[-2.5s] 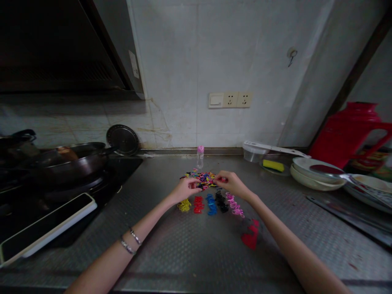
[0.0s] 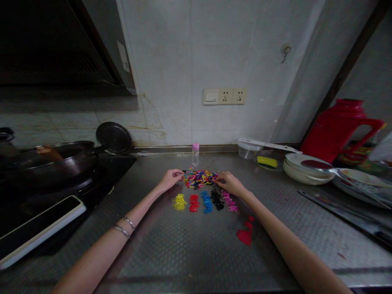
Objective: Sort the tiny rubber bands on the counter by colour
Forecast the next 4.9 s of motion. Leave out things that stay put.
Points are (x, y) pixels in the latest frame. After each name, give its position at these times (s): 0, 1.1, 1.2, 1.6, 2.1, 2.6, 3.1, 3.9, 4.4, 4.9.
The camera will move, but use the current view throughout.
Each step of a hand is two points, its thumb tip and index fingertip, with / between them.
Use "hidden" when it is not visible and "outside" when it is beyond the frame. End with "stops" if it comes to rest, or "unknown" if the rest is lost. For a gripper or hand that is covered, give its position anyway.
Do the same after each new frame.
yellow rubber band: (215, 181) (201, 184) (193, 190) (182, 197) hidden hidden hidden hidden hidden hidden
left hand: (183, 176)/(185, 175) (177, 175)/(178, 174) (177, 176)/(178, 175) (179, 181)/(180, 178) (180, 179)/(179, 180) (180, 178)/(179, 180) (181, 180)/(180, 181) (182, 174)/(181, 176) (183, 189)/(180, 193) (182, 181)/(181, 183)
right hand: (217, 182)/(216, 183) (205, 185)/(200, 184) (197, 192)/(192, 190) (188, 202)/(180, 197) (214, 178)/(207, 177) (207, 170)/(203, 170) (214, 170)/(212, 172) (220, 172)/(217, 174) (220, 177)/(216, 178) (216, 179)/(211, 182)

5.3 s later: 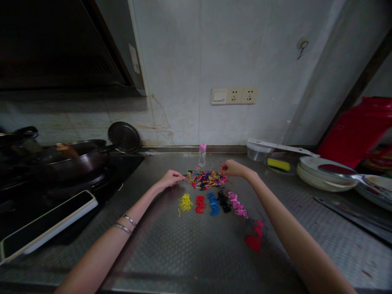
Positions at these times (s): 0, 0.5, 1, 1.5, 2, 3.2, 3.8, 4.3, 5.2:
yellow rubber band: hidden (219, 169) (217, 170) (203, 175) (191, 182) hidden hidden hidden hidden
left hand: (186, 177)/(185, 180) (185, 175)/(184, 178) (185, 176)/(184, 178) (185, 176)/(184, 179) (183, 176)/(183, 178) (183, 177)/(183, 179) (182, 178)/(182, 179) (186, 179)/(187, 180) (200, 187)/(201, 186)
right hand: (225, 173)/(222, 175) (222, 169)/(221, 170) (220, 170)/(219, 171) (204, 177)/(203, 177) (195, 185)/(189, 186) (226, 186)/(220, 185) (219, 187)/(212, 187) (220, 187)/(215, 185) (225, 184)/(219, 183)

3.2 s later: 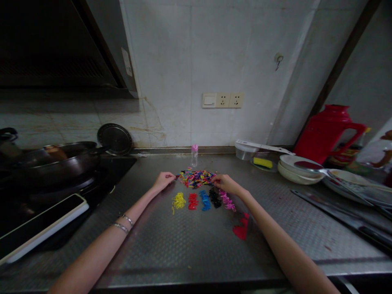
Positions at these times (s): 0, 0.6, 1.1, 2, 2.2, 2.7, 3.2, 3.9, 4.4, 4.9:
black rubber band: hidden hidden hidden (192, 184) (191, 183) (208, 180) (219, 183) hidden hidden hidden
left hand: (176, 177)/(176, 179) (175, 178)/(175, 180) (179, 178)/(180, 180) (193, 186)/(194, 185) (191, 185)/(193, 185) (207, 180)/(210, 181) (218, 185)/(221, 183) (173, 172)/(175, 171) stops
right hand: (216, 184)/(211, 183) (210, 185)/(204, 185) (211, 184)/(206, 184) (215, 182)/(210, 181) (217, 180)/(212, 180) (225, 176)/(220, 175) (227, 177)/(222, 176) (219, 179)/(217, 176) (217, 178)/(217, 178) (224, 181)/(222, 182)

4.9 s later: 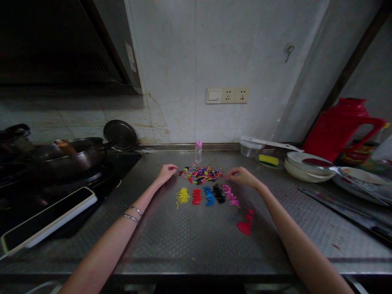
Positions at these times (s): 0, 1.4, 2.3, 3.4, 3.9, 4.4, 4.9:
red rubber band: hidden (190, 179) (195, 186) hidden hidden hidden hidden
left hand: (176, 170)/(178, 168) (190, 182)/(191, 183) (195, 187)/(196, 187) (189, 180)/(190, 181) stops
right hand: (228, 177)/(226, 178) (225, 179)/(221, 180) (226, 179)/(222, 179) (215, 179)/(216, 179) (220, 174)/(219, 175) (226, 172)/(226, 174) (220, 174)/(219, 174)

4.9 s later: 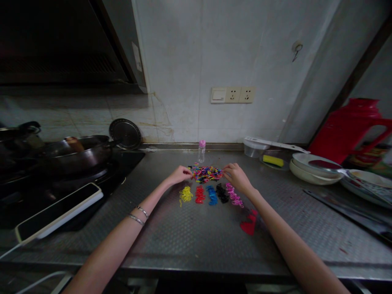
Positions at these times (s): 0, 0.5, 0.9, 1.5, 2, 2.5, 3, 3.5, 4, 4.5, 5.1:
yellow rubber band: hidden hidden hidden hidden hidden hidden (191, 178) (183, 186) (183, 186) hidden hidden
left hand: (192, 177)/(193, 177) (192, 176)/(193, 177) (194, 179)/(195, 179) (195, 180)/(197, 181) (188, 179)/(189, 180) (202, 180)/(203, 181) (192, 179)/(192, 181) (182, 186)/(182, 187) (183, 186)/(183, 187) (184, 180)/(184, 182) (187, 178)/(187, 180)
right hand: (224, 173)/(222, 174) (213, 181)/(212, 182) (217, 178)/(215, 179) (218, 179)/(217, 179) (218, 180)/(216, 179) (206, 185)/(204, 179) (216, 178)/(214, 178) (222, 182)/(215, 180) (226, 183)/(215, 181) (219, 179)/(215, 180) (214, 183)/(213, 184)

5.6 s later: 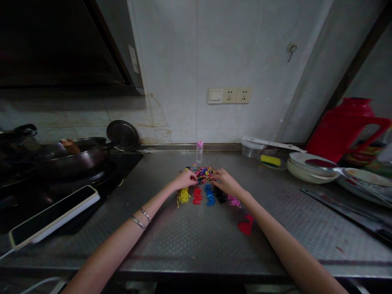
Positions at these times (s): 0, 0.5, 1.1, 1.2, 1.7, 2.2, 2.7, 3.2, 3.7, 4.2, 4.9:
black rubber band: (197, 180) (198, 181) (212, 181) (214, 182) hidden hidden hidden hidden hidden hidden hidden
left hand: (197, 183)/(198, 183) (197, 182)/(198, 184) (210, 182)/(212, 183) (212, 183)/(214, 185) (203, 175)/(203, 178) (197, 172)/(198, 175) (196, 173)/(196, 175) stops
right hand: (213, 182)/(209, 181) (215, 179)/(213, 179) (221, 177)/(218, 177) (222, 178)/(218, 178) (218, 176)/(215, 178) (219, 178)/(212, 176) (217, 176)/(211, 176) (220, 175)/(213, 174) (218, 178)/(213, 177) (220, 177)/(214, 176) (219, 177)/(218, 179)

